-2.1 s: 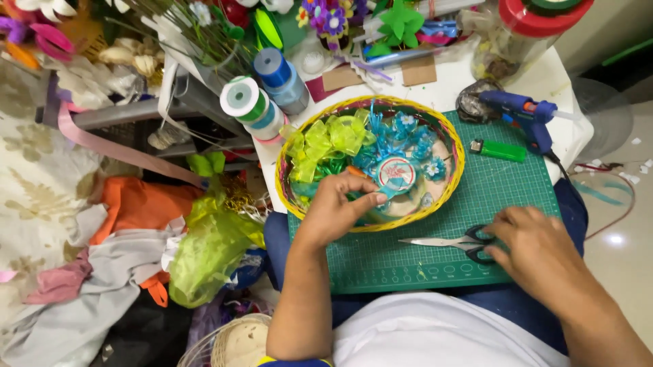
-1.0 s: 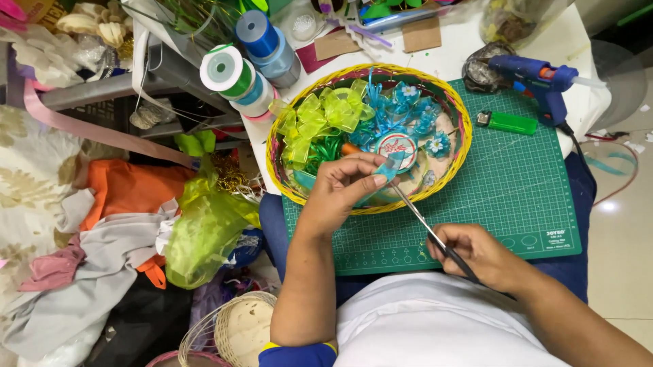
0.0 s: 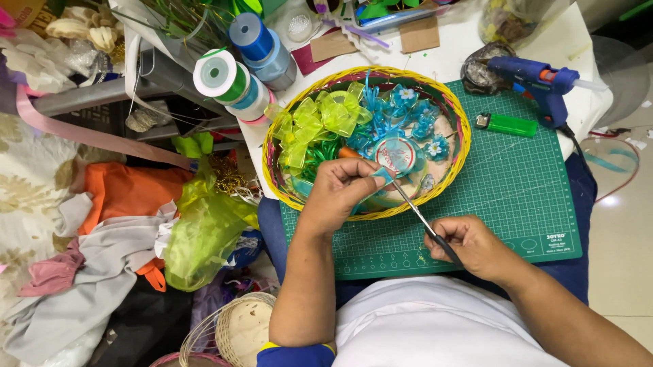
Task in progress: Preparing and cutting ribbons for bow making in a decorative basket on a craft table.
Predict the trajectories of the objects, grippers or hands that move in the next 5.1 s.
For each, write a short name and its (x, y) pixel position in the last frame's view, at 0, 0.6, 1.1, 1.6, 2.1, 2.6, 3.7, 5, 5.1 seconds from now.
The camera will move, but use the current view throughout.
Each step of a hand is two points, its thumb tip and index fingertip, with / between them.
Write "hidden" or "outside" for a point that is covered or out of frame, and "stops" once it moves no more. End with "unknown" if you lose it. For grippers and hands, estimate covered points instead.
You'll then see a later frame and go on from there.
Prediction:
black-handled scissors: (428, 227) (466, 227) (476, 259) stops
blue ribbon spool with red and white label: (395, 155) (395, 155) (388, 161) (397, 150) (587, 202) (452, 225) (417, 225) (411, 216) (411, 218)
sheer blue ribbon strip: (382, 176) (347, 101) (346, 128) (336, 149) (326, 168) (323, 148) (352, 79) (313, 111) (313, 111)
sheer blue ribbon strip: hidden hidden hidden hidden hidden hidden hidden (498, 194) (513, 199)
left hand: (381, 182)/(377, 184) (342, 104)/(347, 112) (346, 127)/(341, 130) (326, 149)/(328, 148) (346, 179)/(346, 178) (322, 160)/(324, 156) (342, 85)/(342, 71) (442, 249)/(436, 246) (437, 253)/(438, 250)
right hand: (424, 251)/(440, 254) (492, 241)/(498, 216) (399, 183)/(376, 138) (399, 169)/(384, 119) (647, 246)/(552, 153) (448, 254)/(437, 197) (424, 113)/(421, 105) (522, 195)/(514, 184) (539, 197)/(526, 188)

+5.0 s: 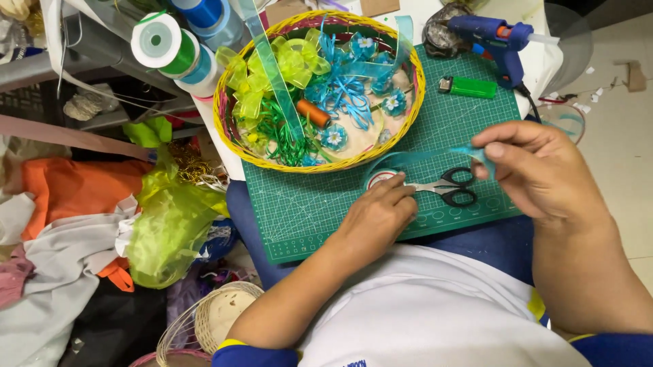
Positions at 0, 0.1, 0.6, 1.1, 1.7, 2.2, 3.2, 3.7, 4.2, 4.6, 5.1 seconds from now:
blue ribbon spool with red and white label: (382, 181) (381, 184) (387, 195) stops
sheer blue ribbon strip: (464, 152) (478, 154) (397, 154) (360, 146) (364, 156) (359, 155) (357, 155) (331, 158) (283, 153) (266, 163) (266, 164)
left hand: (414, 213)/(408, 211) (409, 217)/(410, 214) (370, 149)/(356, 155) (354, 156)/(354, 146) (358, 152)/(354, 152) (368, 157)/(359, 158) (364, 160)/(357, 161) (306, 144)/(309, 148) (207, 135)/(217, 142) (165, 155)/(176, 163) (166, 160)/(178, 170)
right hand: (486, 150)/(478, 141) (502, 149)/(490, 142) (425, 138)/(430, 128) (372, 146)/(367, 145) (377, 159)/(371, 136) (368, 168)/(372, 162) (361, 175)/(370, 171) (361, 181)/(356, 174) (366, 182)/(362, 179) (368, 178)/(370, 175) (373, 173)/(378, 171)

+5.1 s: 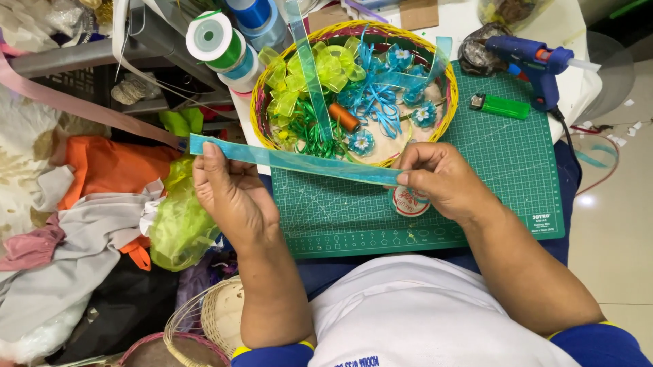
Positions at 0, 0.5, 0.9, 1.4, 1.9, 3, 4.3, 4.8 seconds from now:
black-handled scissors: hidden hidden hidden hidden hidden (464, 248) (470, 216) (490, 178)
sheer blue ribbon strip: (296, 161) (301, 159) (312, 158) (379, 192) (367, 190) (400, 178) (396, 173) (399, 81)
left hand: (206, 147)/(215, 158) (211, 149)/(219, 159) (225, 146)/(223, 149) (405, 195)/(408, 172) (396, 192)/(393, 195) (394, 185)/(392, 187) (390, 175)/(390, 174) (420, 24)/(403, 31)
right hand: (397, 181)/(403, 181) (400, 170)/(414, 149) (408, 172)/(422, 148) (407, 202)/(408, 168) (437, 198)/(439, 156) (465, 279)/(465, 270) (467, 243)/(480, 247) (500, 199)/(520, 187)

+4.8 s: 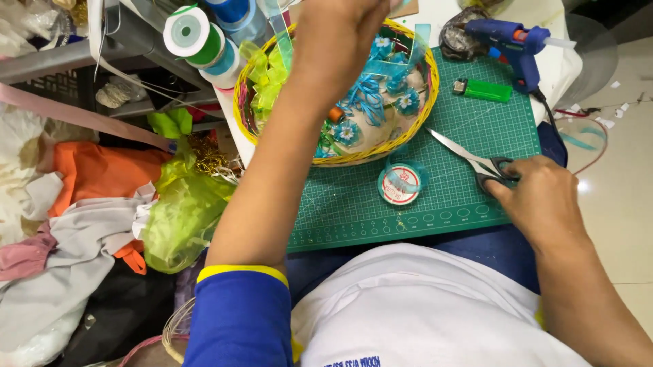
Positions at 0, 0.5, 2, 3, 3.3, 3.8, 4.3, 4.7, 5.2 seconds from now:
sheer blue ribbon strip: (375, 67) (349, 80) hidden hidden hidden hidden hidden hidden hidden
sheer blue ribbon strip: hidden hidden hidden hidden (359, 176) (359, 176) (359, 164) (359, 155) (384, 154)
left hand: (393, 9)/(377, 17) outside (391, 221)/(388, 216) (423, 195)/(418, 191) (431, 212)/(428, 212) (418, 217)/(414, 215) (354, 205)/(352, 207) (351, 149)/(341, 145) (376, 155)/(375, 150)
right hand: (487, 183)/(507, 171) (474, 183)/(474, 165) (459, 144)/(449, 161) (436, 164)/(419, 167) (419, 157)/(405, 155) (484, 126)/(466, 143) (494, 144)/(501, 128) (425, 193)/(423, 184) (396, 155)/(396, 150)

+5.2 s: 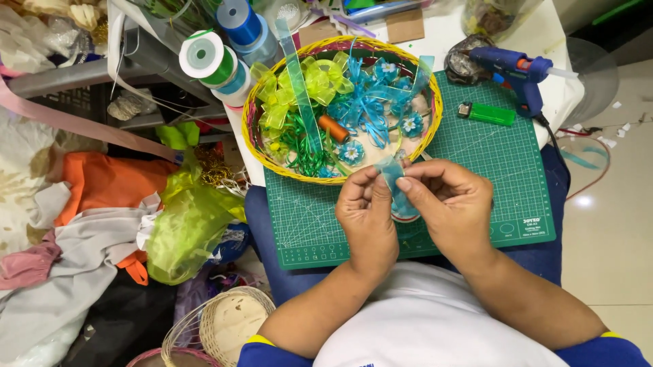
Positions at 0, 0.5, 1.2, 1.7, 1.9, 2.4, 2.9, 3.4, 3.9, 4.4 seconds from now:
sheer blue ribbon strip: (390, 173) (391, 166) (382, 169) (376, 167) (380, 169) (369, 174) (337, 163) (328, 163) (311, 159) (309, 159)
left hand: (382, 175)/(381, 170) (390, 178)/(386, 171) (376, 171)/(375, 171) (370, 172)/(370, 182) (374, 172)/(371, 173) (357, 158)/(354, 162) (299, 140)/(298, 146) (283, 136)/(283, 143) (246, 123)/(247, 130) (242, 123)/(244, 128)
right hand: (402, 177)/(402, 172) (400, 172)/(406, 168) (394, 174)/(402, 161) (387, 181)/(382, 177) (394, 180)/(389, 179) (381, 192)/(377, 190) (382, 194)/(379, 162) (377, 201)/(374, 173) (381, 206)/(378, 200) (380, 210)/(381, 202)

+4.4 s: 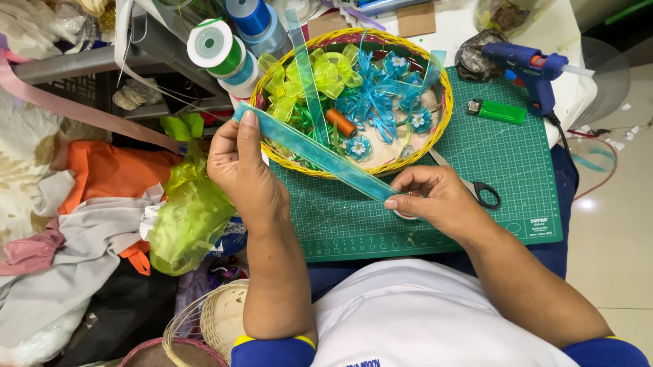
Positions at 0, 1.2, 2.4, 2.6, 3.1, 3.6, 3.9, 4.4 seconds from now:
black-handled scissors: (468, 187) (468, 187) (464, 189) (483, 192) (455, 267) (439, 237) (436, 245) (429, 233)
sheer blue ribbon strip: (316, 153) (318, 162) (381, 190) (374, 190) (368, 194) (370, 194) (362, 187) (372, 193)
left hand: (251, 113)/(252, 119) (244, 131)/(238, 129) (382, 191)/(379, 193) (377, 188)/(371, 192) (376, 182)/(370, 189) (377, 184)/(371, 193) (370, 176)/(364, 185) (378, 185)/(372, 192)
right hand: (387, 206)/(388, 198) (400, 200)/(399, 193) (480, 218)/(489, 202) (502, 220)/(513, 205) (471, 305)/(481, 292) (443, 267)/(456, 275) (454, 275)/(450, 280) (446, 268)/(438, 270)

